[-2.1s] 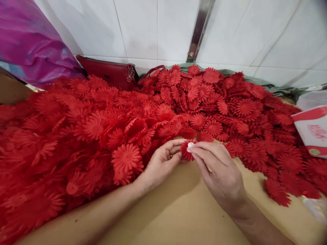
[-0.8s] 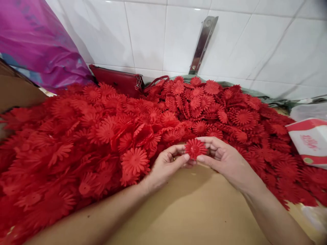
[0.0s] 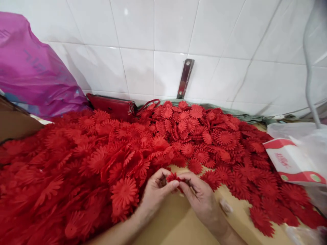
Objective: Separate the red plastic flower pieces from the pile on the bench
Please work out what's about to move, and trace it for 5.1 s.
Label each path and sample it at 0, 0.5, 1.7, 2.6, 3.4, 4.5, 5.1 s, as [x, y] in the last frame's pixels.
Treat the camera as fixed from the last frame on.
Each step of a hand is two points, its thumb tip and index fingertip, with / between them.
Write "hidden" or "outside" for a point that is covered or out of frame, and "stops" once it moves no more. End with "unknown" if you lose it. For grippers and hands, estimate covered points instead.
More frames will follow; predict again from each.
stack of red plastic flowers: [175, 179] [175, 176] [183, 181] [179, 179] [180, 171] [180, 179] [178, 178]
left hand: [181, 182]/[173, 181] [180, 181]/[171, 176] [183, 183]/[178, 181] [180, 179]/[176, 179] [179, 179]/[174, 173] [182, 182]/[181, 176] [180, 179]/[178, 179]
right hand: [180, 181]/[176, 182] [180, 187]/[182, 169] [182, 185]/[182, 181] [182, 181]/[180, 175] [181, 182]/[181, 163] [183, 182]/[178, 175] [182, 182]/[180, 175]

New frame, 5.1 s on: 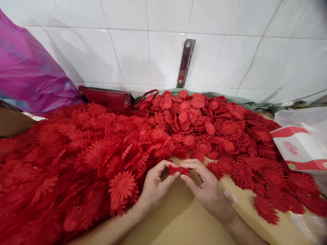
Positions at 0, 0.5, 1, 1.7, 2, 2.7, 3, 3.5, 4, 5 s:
stack of red plastic flowers: [179, 170] [181, 167] [182, 171] [179, 163] [181, 168] [181, 172] [182, 173] stops
left hand: [181, 172]/[179, 171] [181, 172]/[179, 163] [181, 173]/[179, 172] [179, 169]/[179, 167] [183, 173]/[181, 175] [183, 171]/[182, 175] [184, 177]/[183, 177] [183, 176]/[183, 169] [183, 174]/[181, 170] [186, 179]/[179, 166]
right hand: [183, 175]/[181, 167] [186, 171]/[185, 165] [184, 174]/[180, 169] [185, 173]/[185, 161] [185, 173]/[183, 165] [180, 179]/[184, 161] [182, 181]/[179, 166] [183, 177]/[181, 174] [186, 172]/[184, 168] [189, 171]/[187, 173]

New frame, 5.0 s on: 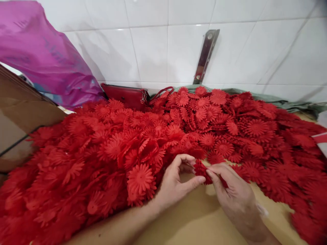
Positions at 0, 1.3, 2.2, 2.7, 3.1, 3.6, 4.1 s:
stack of red plastic flowers: [203, 171] [201, 167] [201, 170] [201, 167] [215, 160] [206, 166] [198, 165]
left hand: [206, 179]/[197, 164] [202, 168]/[196, 171] [203, 170]/[196, 173] [191, 161]/[185, 165] [190, 159]/[183, 153] [202, 172]/[202, 164] [199, 167]/[194, 172]
right hand: [209, 171]/[206, 173] [203, 172]/[205, 174] [205, 170]/[199, 167] [211, 178]/[202, 175] [218, 162]/[223, 155] [207, 167]/[211, 154] [204, 172]/[210, 163]

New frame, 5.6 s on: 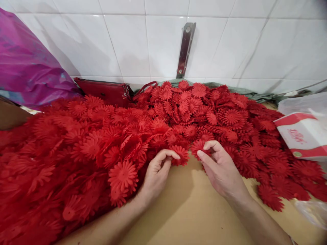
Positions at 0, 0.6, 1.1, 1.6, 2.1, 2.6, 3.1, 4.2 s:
red plastic flower piece: [200, 149] [189, 159] hidden hidden hidden hidden hidden hidden
red plastic flower piece: hidden hidden hidden hidden [201, 145] [195, 152] [187, 156] hidden
left hand: [173, 156]/[177, 156] [182, 160]/[182, 160] [184, 160]/[184, 163] [185, 161]/[179, 165] [184, 161]/[181, 164] [176, 155]/[182, 159] [183, 162]/[183, 164] [180, 159]/[177, 153]
right hand: [199, 151]/[204, 151] [184, 164]/[189, 146] [187, 160]/[193, 145] [185, 163]/[183, 160] [204, 147]/[206, 148] [195, 154]/[199, 143] [186, 160]/[189, 153] unknown

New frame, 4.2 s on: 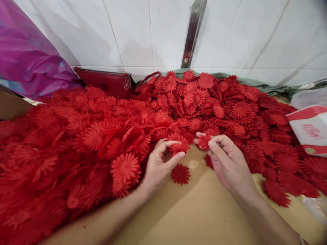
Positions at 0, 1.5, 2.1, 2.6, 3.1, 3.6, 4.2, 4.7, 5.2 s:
stack of red plastic flowers: hidden [210, 180] [184, 150] [185, 149] [188, 150] [186, 151] [184, 150] [180, 153] [179, 152]
left hand: [185, 152]/[181, 146] [212, 204]/[222, 191] [186, 155]/[179, 141] [185, 154]/[179, 142] [189, 157]/[181, 144] [187, 155]/[180, 143] [180, 147]/[178, 142] [183, 150]/[176, 142] [179, 148]/[172, 140]

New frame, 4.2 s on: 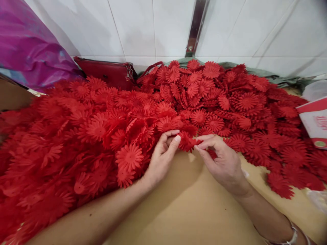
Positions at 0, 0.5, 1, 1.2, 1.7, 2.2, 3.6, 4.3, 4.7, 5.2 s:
stack of red plastic flowers: [186, 141] [183, 144] [181, 143] [180, 142] [180, 140] [179, 139] [183, 143] [191, 146] [190, 145] [182, 136]
red plastic flower piece: hidden hidden [210, 132] [196, 145] [191, 146] [203, 140] [199, 175] stops
left hand: [182, 137]/[180, 133] [186, 141]/[179, 133] [182, 139]/[174, 131] [179, 137]/[171, 130] [182, 138]/[174, 131] [181, 140]/[174, 130] [185, 142]/[179, 134] [193, 148]/[186, 137] [190, 146]/[183, 136] [182, 139]/[174, 131]
right hand: [197, 149]/[196, 150] [193, 154]/[192, 158] [213, 134]/[219, 128] [199, 141]/[198, 134] [193, 146]/[199, 149] [204, 136]/[207, 132] [200, 143]/[204, 134] [199, 144]/[196, 145] [208, 138]/[206, 139] [201, 144]/[199, 137]

